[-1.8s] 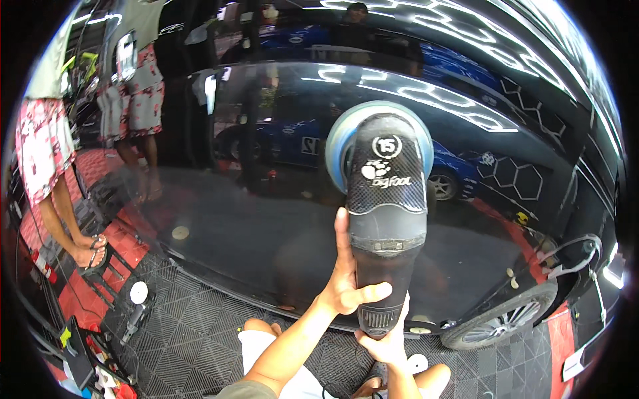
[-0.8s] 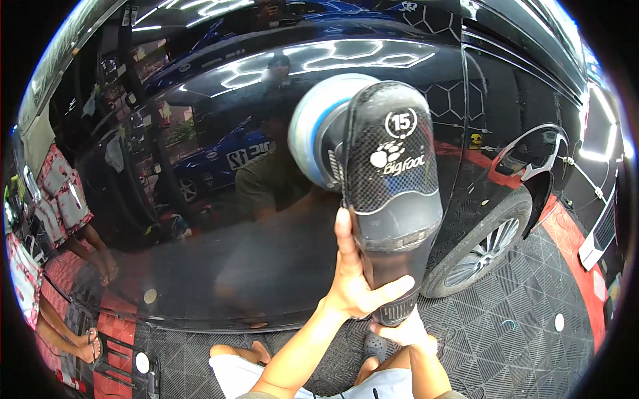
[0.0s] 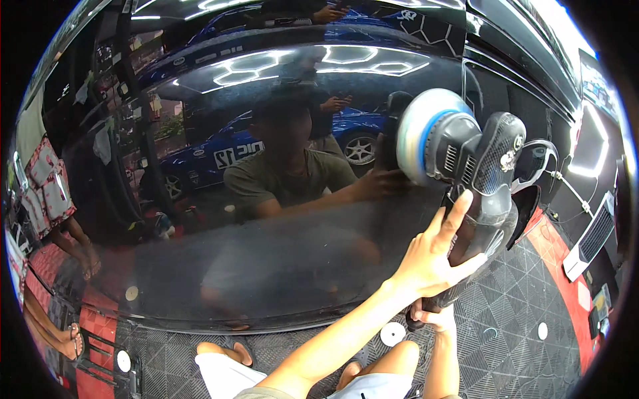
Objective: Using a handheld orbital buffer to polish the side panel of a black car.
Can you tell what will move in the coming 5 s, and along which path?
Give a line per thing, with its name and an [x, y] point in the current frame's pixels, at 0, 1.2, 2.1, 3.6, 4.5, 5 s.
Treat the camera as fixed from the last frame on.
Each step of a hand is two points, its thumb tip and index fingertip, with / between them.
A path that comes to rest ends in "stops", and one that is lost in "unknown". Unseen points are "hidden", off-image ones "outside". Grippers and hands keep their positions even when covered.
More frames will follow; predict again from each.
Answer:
black orbital polisher with blue pad: [477, 195] [338, 176] [164, 221] [124, 229] [235, 200] [356, 181]
left hand: [476, 264]/[461, 187] [323, 292]/[260, 227] [138, 300]/[123, 256] [121, 286]/[122, 255] [247, 286]/[183, 212] [400, 258]/[305, 180]
right hand: [416, 316]/[420, 299] [325, 334]/[336, 301] [213, 338]/[228, 288] [196, 347]/[195, 285] [284, 346]/[308, 272] [348, 332]/[381, 261]

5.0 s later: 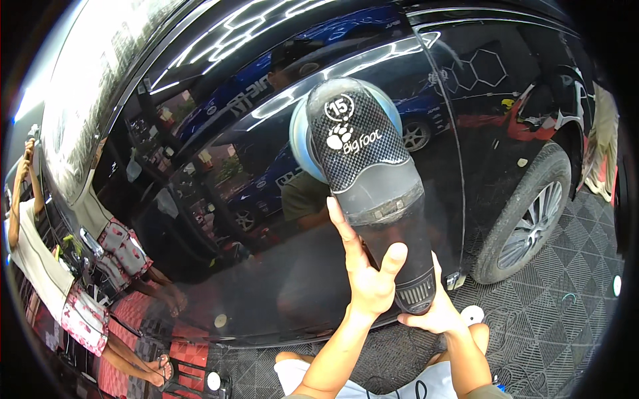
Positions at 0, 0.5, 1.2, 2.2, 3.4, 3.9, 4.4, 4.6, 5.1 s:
black orbital polisher with blue pad: [371, 185] [455, 147] [390, 142] [216, 238] [158, 279] [178, 258] [229, 220] [261, 207] [345, 171]
left hand: [406, 248]/[319, 199] [483, 207]/[417, 147] [410, 161]/[294, 72] [153, 231]/[147, 202] [120, 274]/[111, 259] [132, 246]/[125, 227] [168, 204]/[168, 169] [196, 172]/[199, 129] [311, 103]/[328, 67]
right hand: [401, 321]/[423, 248] [443, 302]/[448, 259] [403, 309]/[411, 279] [293, 342]/[307, 280] [229, 350]/[223, 298] [269, 346]/[263, 282] [318, 342]/[327, 266] [339, 348]/[352, 261] [371, 332]/[398, 246]

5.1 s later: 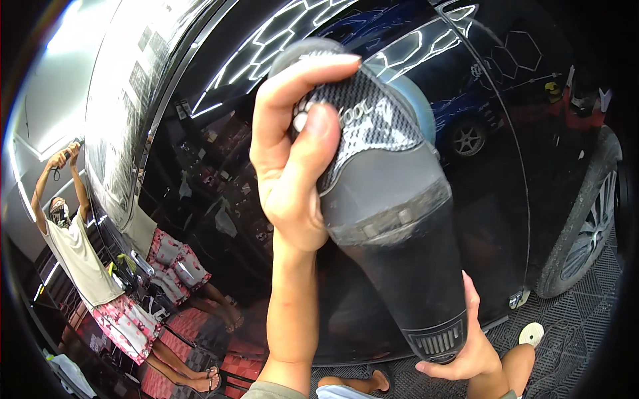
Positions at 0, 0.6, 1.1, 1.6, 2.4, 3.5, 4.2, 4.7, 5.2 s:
black orbital polisher with blue pad: [387, 195] [523, 132] [508, 180] [307, 257] [260, 274] [220, 316] [268, 293] [276, 284] [338, 262]
left hand: [321, 115]/[336, 64] [507, 10]/outside [507, 84]/[514, 70] [226, 259]/[229, 225] [189, 287]/[200, 264] [178, 319]/[177, 310] [202, 303]/[202, 289] [208, 292]/[211, 275] [269, 280]/[268, 234]
right hand: [419, 371]/[458, 273] [477, 344]/[491, 278] [468, 343]/[474, 321] [370, 371]/[396, 300] [330, 373]/[346, 309] [290, 374]/[287, 337] [357, 381]/[359, 319] [362, 383]/[372, 314] [409, 373]/[428, 298]

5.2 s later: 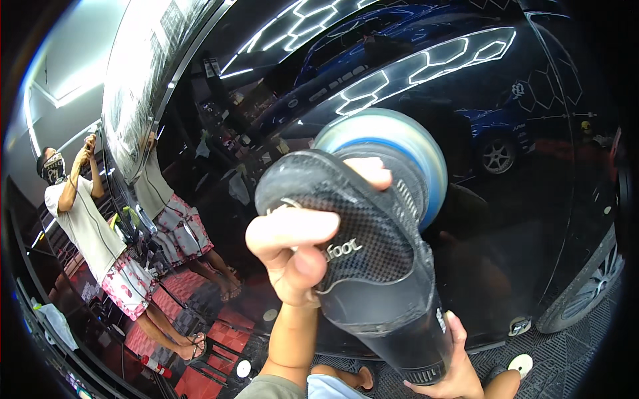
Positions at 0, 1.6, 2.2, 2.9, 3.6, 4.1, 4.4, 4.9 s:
black orbital polisher with blue pad: [369, 259] [519, 270] [319, 280] [274, 277] [237, 287] [220, 267] [240, 257] [315, 228]
left hand: [299, 279]/[310, 217] [507, 300]/[538, 276] [257, 293]/[214, 245] [299, 344]/[252, 320] [260, 335]/[223, 314] [225, 320]/[207, 297] [249, 325]/[220, 290] [321, 344]/[259, 278]
right hand: [407, 385]/[445, 311] [462, 381]/[469, 360] [359, 378]/[387, 325] [305, 368]/[323, 323] [272, 361]/[281, 319] [258, 355]/[273, 302] [279, 362]/[297, 300] [348, 375]/[370, 326]

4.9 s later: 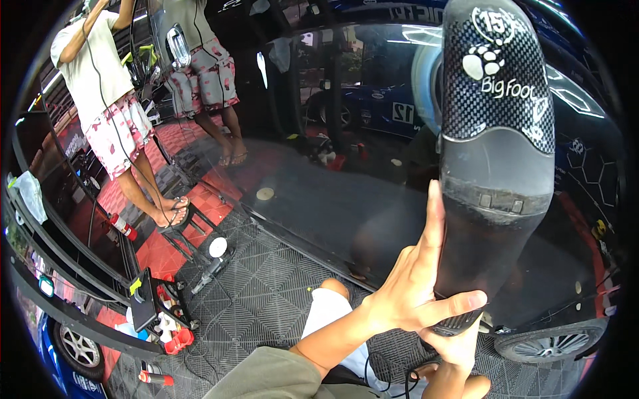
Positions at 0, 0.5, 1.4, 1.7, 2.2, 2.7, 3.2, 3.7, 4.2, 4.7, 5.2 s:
black orbital polisher with blue pad: [494, 165] [533, 202] hidden hidden [569, 245] [524, 218] [463, 176] [348, 151] [306, 165] [392, 180] [479, 210]
left hand: [475, 303]/[425, 189] [526, 329]/[485, 218] unknown
right hand: [421, 327]/[457, 280] [453, 354]/[510, 288] [522, 370]/[542, 336] [509, 365]/[529, 336] [467, 353]/[501, 308] [439, 343]/[491, 287] [401, 319]/[459, 259] [345, 290]/[398, 228] [321, 286]/[362, 224] [376, 315]/[435, 259] [435, 345]/[499, 287]

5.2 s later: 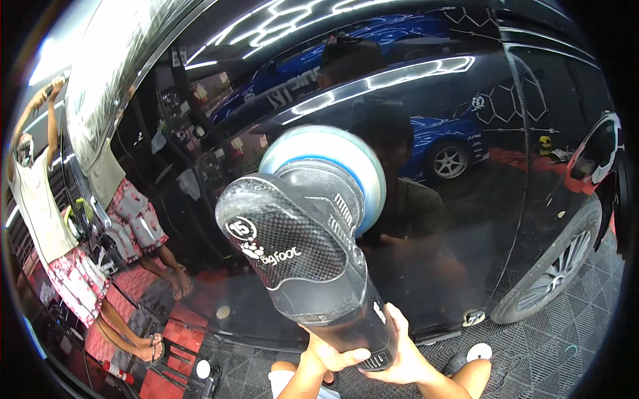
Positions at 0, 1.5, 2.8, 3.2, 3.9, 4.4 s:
black orbital polisher with blue pad: [315, 259] [507, 212] [304, 254] [266, 265] [243, 275] [221, 279]
left hand: [364, 357]/[359, 313] [496, 323]/[473, 239] [344, 351]/[309, 299] [312, 352]/[292, 306] [273, 351]/[259, 311] [249, 344]/[225, 303]
right hand: [360, 377]/[387, 304] [432, 364]/[449, 309] [334, 379]/[362, 306] [314, 375]/[336, 310] [276, 369]/[291, 313] [263, 366]/[276, 313]

